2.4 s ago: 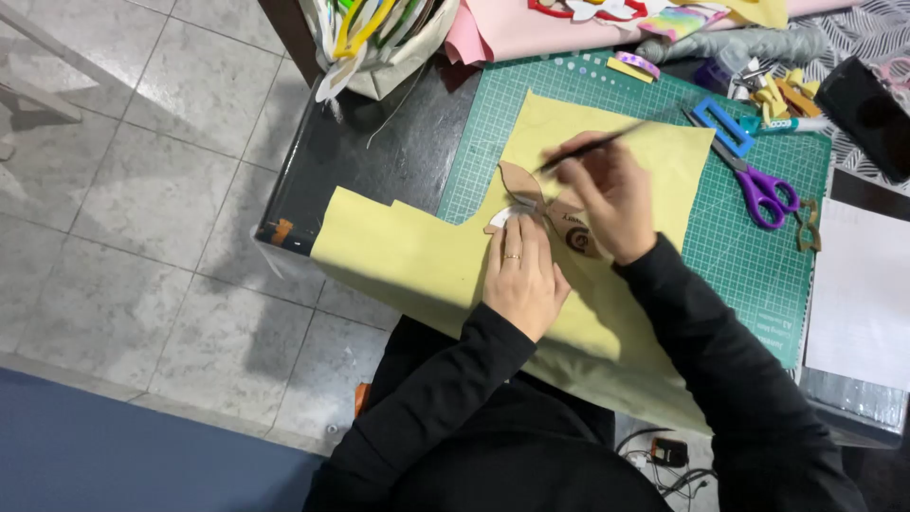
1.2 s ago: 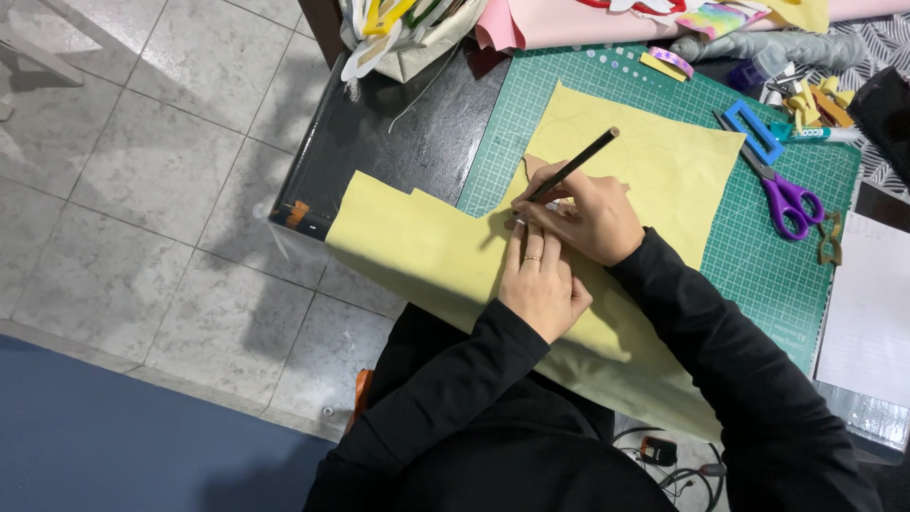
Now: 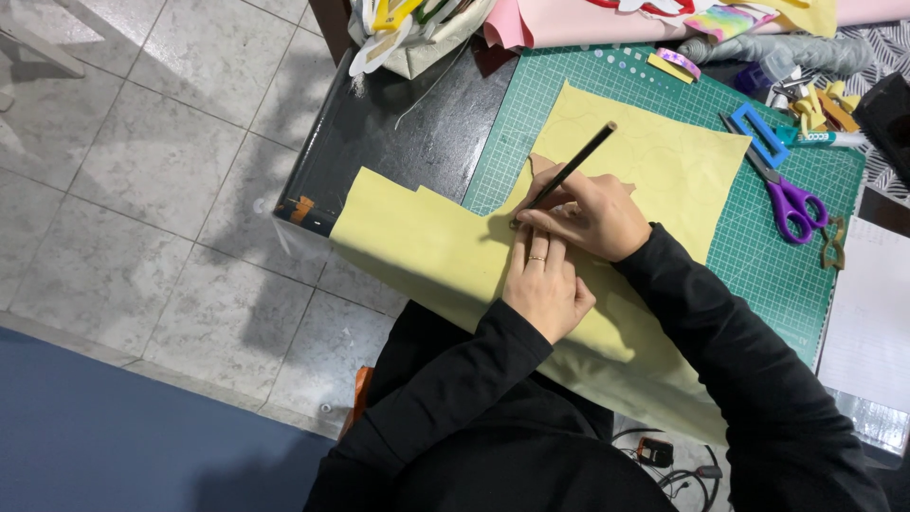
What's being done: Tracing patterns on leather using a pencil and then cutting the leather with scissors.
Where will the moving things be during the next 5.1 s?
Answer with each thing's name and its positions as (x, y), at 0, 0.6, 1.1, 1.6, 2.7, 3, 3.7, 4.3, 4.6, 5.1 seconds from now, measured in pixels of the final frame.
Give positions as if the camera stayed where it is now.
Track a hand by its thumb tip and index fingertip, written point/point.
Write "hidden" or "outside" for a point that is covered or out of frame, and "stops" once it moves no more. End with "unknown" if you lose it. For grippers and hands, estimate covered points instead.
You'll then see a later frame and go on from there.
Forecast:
black pencil: (566, 171) (673, 164) (595, 207) (604, 184) (641, 195) (633, 215) (631, 248) (655, 255) (661, 260) (681, 259)
left hand: (573, 283)/(559, 255) (549, 208)/(540, 209) (522, 209)/(538, 209) (530, 216)/(539, 212) (536, 218)/(543, 214) (540, 216)/(534, 207) (532, 234)/(565, 211) (524, 256)/(574, 228) stops
right hand: (525, 213)/(528, 193) (603, 186)/(612, 180) (543, 215)/(560, 202) (558, 211)/(573, 193) (589, 202)/(612, 192) (586, 214)/(609, 207) (588, 232)/(604, 232) (602, 244)/(622, 241) (610, 250)/(631, 246) (629, 253)/(649, 252)

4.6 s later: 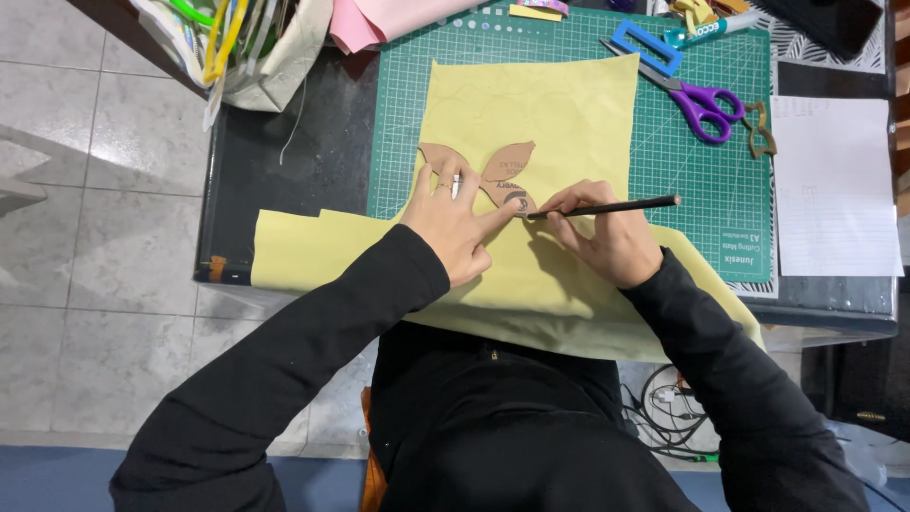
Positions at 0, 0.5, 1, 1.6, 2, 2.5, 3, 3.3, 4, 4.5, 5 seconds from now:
black pencil: (603, 208) (628, 198) (641, 176) (586, 149) (623, 153) (585, 185) (590, 155) (582, 161) (599, 180) (617, 201) (595, 152)
right hand: (552, 214)/(569, 204) (576, 209)/(595, 201) (587, 186)/(606, 179) (536, 167)/(559, 156) (575, 135)/(567, 132) (561, 159)/(544, 150) (533, 171)/(557, 160) (521, 176)/(546, 164) (544, 183)/(566, 176) (563, 205)/(583, 198) (542, 171)/(563, 162)

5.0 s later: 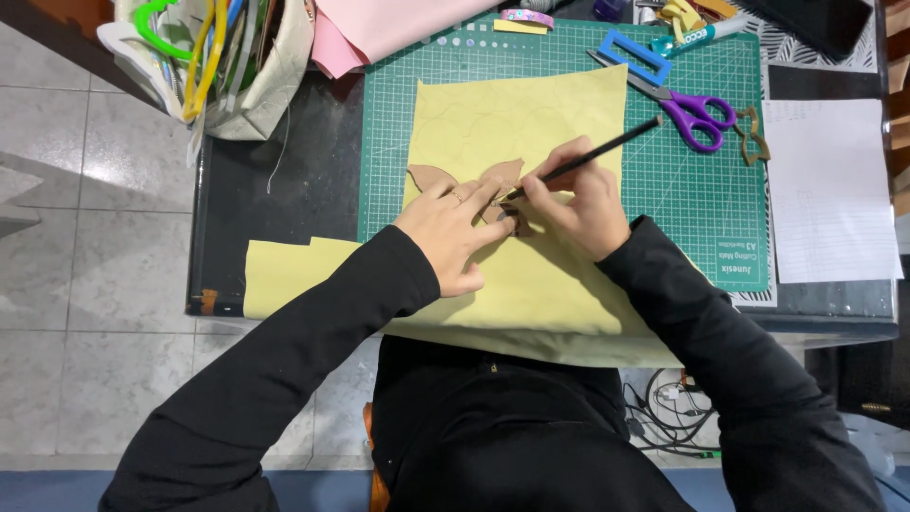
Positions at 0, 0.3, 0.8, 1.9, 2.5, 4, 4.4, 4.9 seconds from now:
black pencil: (582, 159) (573, 172) (580, 131) (641, 98) (652, 151) (651, 198) (685, 220) (629, 198)
brown cardboard bow template: (469, 196) (469, 196) (469, 196) (469, 196) (465, 199) (571, 202) (590, 211) (578, 216)
left hand: (472, 263)/(512, 216) (473, 265)/(512, 219) (472, 267)/(514, 218) (487, 238)/(499, 199) (440, 234)/(421, 182) (516, 194)/(512, 179) (512, 176)/(505, 133) (540, 269)/(516, 220)
right hand: (530, 181)/(550, 171) (518, 189)/(540, 177) (534, 166)/(554, 149) (588, 112)/(613, 102) (633, 89)/(627, 74) (610, 200)/(614, 160) (624, 225)/(604, 212) (608, 228)/(605, 190)

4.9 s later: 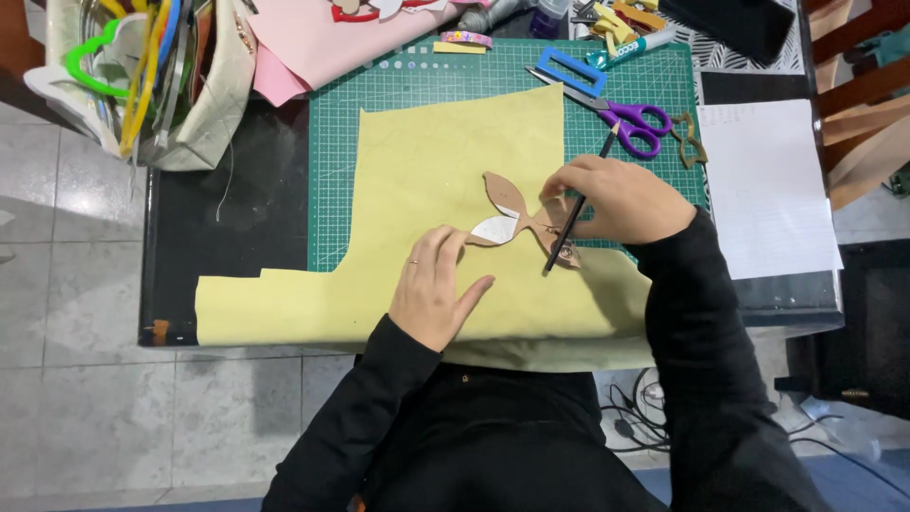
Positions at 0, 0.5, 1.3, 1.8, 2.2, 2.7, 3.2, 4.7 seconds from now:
black pencil: (582, 199) (585, 231) (573, 266) (577, 272) (607, 286) (595, 291) (596, 290) (580, 202)
left hand: (496, 276)/(468, 230) (510, 289)/(465, 214) (522, 243)/(522, 208) (512, 239)/(527, 205) (509, 240)/(529, 202) (516, 249)/(530, 207) (518, 250)/(531, 213) (533, 258)/(533, 215)
right hand: (563, 230)/(558, 192) (565, 251)/(578, 219) (546, 273)/(553, 236) (553, 278)/(554, 240) (565, 278)/(574, 250) (555, 283)/(567, 260) (562, 271)/(560, 264) (549, 223)/(533, 196)

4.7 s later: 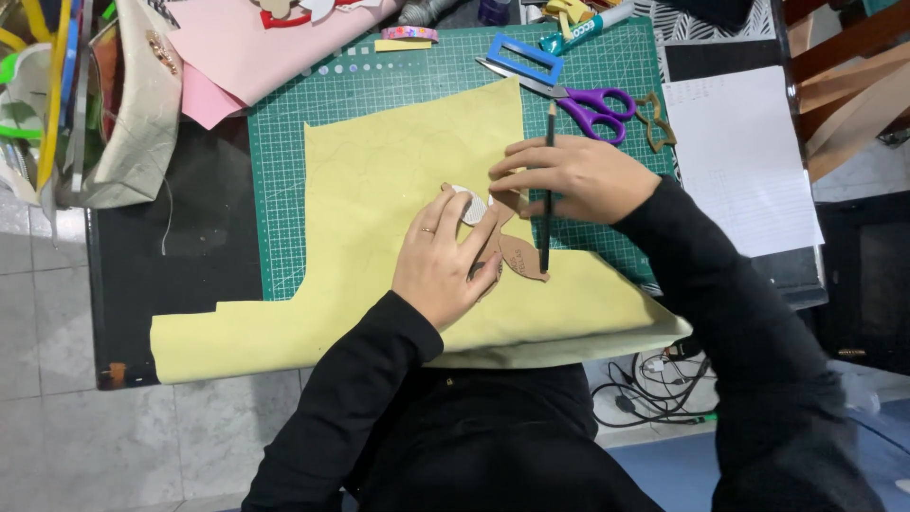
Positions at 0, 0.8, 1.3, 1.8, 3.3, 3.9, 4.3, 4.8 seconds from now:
black pencil: (547, 188) (533, 174) (533, 174) (535, 178) (561, 196) (564, 194) (561, 190) (558, 188)
left hand: (503, 252)/(499, 206) (509, 264)/(511, 225) (502, 277)/(521, 239) (510, 321)/(516, 245) (518, 272)/(508, 222) (517, 258)/(504, 211) (530, 273)/(507, 224) (506, 285)/(503, 236)
right hand: (518, 213)/(498, 186) (512, 205)/(492, 182) (509, 206)/(490, 181) (513, 209)/(488, 183) (551, 189)/(520, 183) (557, 185)/(525, 185) (524, 202)/(518, 178) (522, 196)/(514, 173)

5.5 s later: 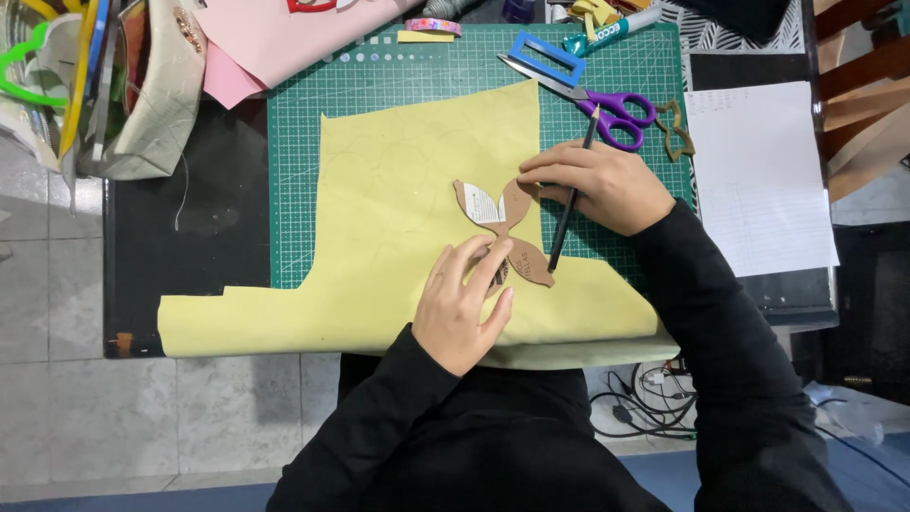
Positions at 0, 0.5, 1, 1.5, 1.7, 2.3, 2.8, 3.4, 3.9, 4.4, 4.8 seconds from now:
black pencil: (573, 189) (576, 192) (576, 190) (577, 193) (575, 194) (635, 127) (605, 133) (603, 150) (601, 148) (576, 165) (545, 189)
left hand: (510, 286)/(511, 238) (512, 287)/(513, 243) (529, 291)/(518, 250) (537, 279)/(518, 227) (544, 268)/(513, 213) (530, 258)/(510, 209) (532, 260)/(513, 207) (529, 258)/(514, 207) (527, 259)/(513, 206) (527, 259)/(513, 206) (525, 259)/(511, 214)
right hand: (541, 189)/(531, 177) (548, 187)/(531, 182) (547, 188)/(529, 183) (547, 190)/(529, 183) (545, 191)/(529, 185) (551, 136)/(577, 120) (549, 143)/(568, 142) (537, 152)/(561, 151) (538, 151)/(560, 149) (521, 169)/(537, 164) (501, 205)/(508, 193)

